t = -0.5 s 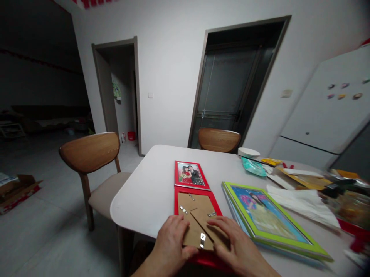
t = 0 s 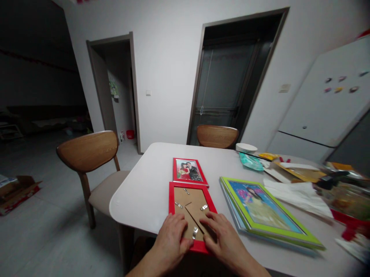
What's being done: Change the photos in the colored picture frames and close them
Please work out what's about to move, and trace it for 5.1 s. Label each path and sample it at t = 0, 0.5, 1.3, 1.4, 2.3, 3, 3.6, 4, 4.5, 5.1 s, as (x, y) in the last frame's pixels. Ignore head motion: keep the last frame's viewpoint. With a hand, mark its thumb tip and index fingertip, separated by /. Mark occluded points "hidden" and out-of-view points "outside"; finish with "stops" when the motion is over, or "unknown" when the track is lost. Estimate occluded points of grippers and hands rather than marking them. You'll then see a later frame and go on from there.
large red picture frame: (194, 215) (194, 216) (192, 211) (192, 211) (191, 213) (191, 216) (209, 190) (265, 195) (265, 206) (263, 208)
purple wedding photo with paper insert: hidden hidden hidden hidden hidden hidden hidden (265, 194) (265, 204) (263, 206)
brown frame backing board: (193, 212) (192, 214) (189, 208) (189, 208) (183, 209) (188, 214) hidden hidden hidden hidden
left hand: (190, 243)/(190, 227) (194, 259)/(188, 233) (191, 252)/(186, 231) (193, 252)/(186, 231) (189, 255)/(184, 233) (191, 261)/(187, 226) (212, 216)/(209, 205) (254, 212)/(241, 195) (253, 232)/(243, 202) (194, 190)/(190, 177)
right hand: (208, 234)/(199, 221) (208, 213)/(204, 205) (196, 240)/(187, 235) (196, 242)/(187, 237) (179, 207)/(174, 208) (186, 186)/(187, 190) (208, 205)/(193, 203) (276, 190)/(269, 192) (283, 205)/(276, 204) (210, 196)/(205, 186)

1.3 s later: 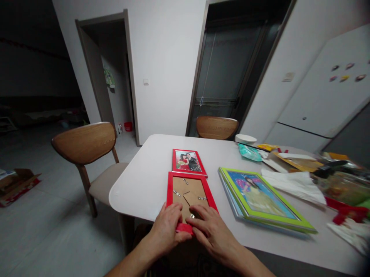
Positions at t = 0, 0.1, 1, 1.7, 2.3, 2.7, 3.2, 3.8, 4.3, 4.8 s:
large red picture frame: (191, 200) (192, 200) (190, 203) (190, 205) (209, 180) (265, 184) (263, 195) stops
purple wedding photo with paper insert: hidden hidden hidden hidden hidden (265, 183) (263, 193) stops
brown frame backing board: (190, 198) (190, 198) (188, 200) (190, 205) hidden hidden hidden hidden hidden hidden
small red picture frame: (188, 162) (188, 162) (188, 162) (188, 162) (188, 162) (188, 162) (188, 162) (189, 162) (188, 193) (187, 174)
red-dress couple photo with white paper: (188, 162) (188, 162) (188, 162) (188, 162) (188, 162) (188, 162) (188, 162) (189, 161) (188, 191) (183, 172)
left hand: (190, 238)/(185, 219) (191, 238)/(185, 219) (188, 241)/(184, 221) (190, 246)/(186, 214) (213, 205)/(209, 195) (254, 200)/(242, 185) (250, 219)/(242, 191) (193, 181)/(189, 167) (201, 236)/(197, 212) (189, 197)/(185, 175)
right hand: (195, 228)/(186, 223) (195, 230)/(186, 225) (178, 196)/(174, 197) (185, 176)/(187, 181) (207, 195)/(192, 193) (276, 179)/(268, 182) (280, 193)/(274, 192) (209, 186)/(205, 176) (208, 196)/(207, 186) (203, 184)/(200, 175)

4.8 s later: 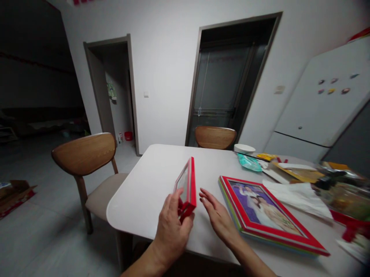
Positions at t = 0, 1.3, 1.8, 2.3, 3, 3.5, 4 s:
small red picture frame: (186, 187) (187, 209) (187, 209) (189, 212) (190, 212) (190, 210) (193, 214)
brown frame backing board: hidden (184, 204) (187, 204) (187, 210) (188, 211) (187, 206) (186, 200)
left hand: (189, 212)/(185, 189) (177, 241)/(177, 231) (178, 242)/(177, 229) (180, 245)/(178, 230) (179, 245)/(178, 231) (181, 243)/(179, 228) (176, 214)/(174, 200)
right hand: (203, 198)/(200, 188) (183, 221)/(179, 224) (171, 198)/(171, 203) (185, 189)/(185, 190) (204, 207)/(197, 205) (193, 209)/(192, 205) (193, 206)/(191, 197)

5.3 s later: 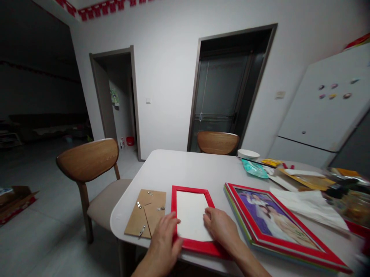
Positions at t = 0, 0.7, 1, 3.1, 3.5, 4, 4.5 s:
small red picture frame: (197, 219) (202, 216) (201, 217) (186, 206) (204, 225) stops
red-dress couple photo with white paper: (194, 215) (196, 208) (186, 200) (219, 223) (211, 213) (203, 218) (203, 217)
left hand: (177, 237)/(181, 221) (210, 242)/(200, 209) (188, 223)/(192, 203) (203, 235)/(204, 223) (187, 250)/(187, 226) (188, 259)/(193, 246) (186, 257)/(191, 247)
right hand: (207, 215)/(207, 218) (212, 202)/(214, 191) (209, 205)/(214, 193) (201, 206)/(190, 210) (219, 199)/(213, 197) (208, 204)/(206, 202) (209, 203)/(207, 201)

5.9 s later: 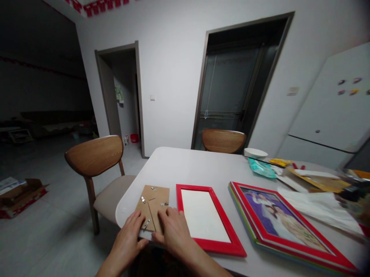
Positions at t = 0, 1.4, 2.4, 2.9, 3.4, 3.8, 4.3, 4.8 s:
brown frame backing board: (153, 208) (200, 218) (202, 219) (203, 221) (202, 219) (200, 214) stops
left hand: (140, 240)/(144, 217) (197, 263)/(192, 240) (193, 253)/(192, 236) (193, 255)/(192, 236) (193, 255)/(191, 238) (195, 255)/(191, 240) stops
right hand: (158, 230)/(160, 216) (214, 218)/(209, 212) (216, 212)/(213, 213) (218, 215)/(215, 215) (218, 216)/(214, 214) (202, 241)/(196, 242) (193, 218)/(188, 215) (187, 207)/(184, 208)

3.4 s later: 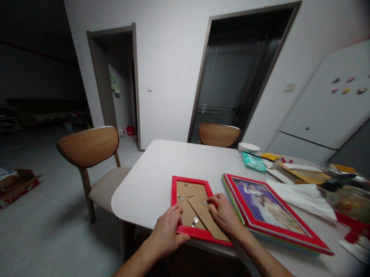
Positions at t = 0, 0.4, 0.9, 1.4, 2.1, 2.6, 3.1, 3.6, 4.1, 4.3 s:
large red picture frame: (268, 209) (268, 209) (268, 209) (268, 209) (268, 209) (268, 209) (268, 209) (268, 209) (268, 209) (285, 233)
small red picture frame: (197, 209) (196, 207) (195, 207) (194, 207) (194, 207) (195, 207) (199, 209) (298, 197) (343, 207) (322, 208)
red-dress couple photo with white paper: hidden hidden hidden hidden hidden hidden hidden (214, 186) (286, 197) (277, 200)
left hand: (186, 240)/(185, 224) (189, 240)/(185, 227) (186, 238)/(185, 226) (186, 240)/(184, 228) (187, 239)/(186, 228) (185, 240)/(185, 223) (188, 240)/(191, 221) (228, 215)/(212, 198) (269, 219)/(260, 203) (257, 222)/(255, 204)
right hand: (211, 204)/(207, 203) (196, 227)/(190, 228) (188, 207)/(183, 203) (182, 197)/(179, 197) (181, 197)/(179, 200) (188, 183)/(189, 185) (211, 182)/(208, 181) unknown

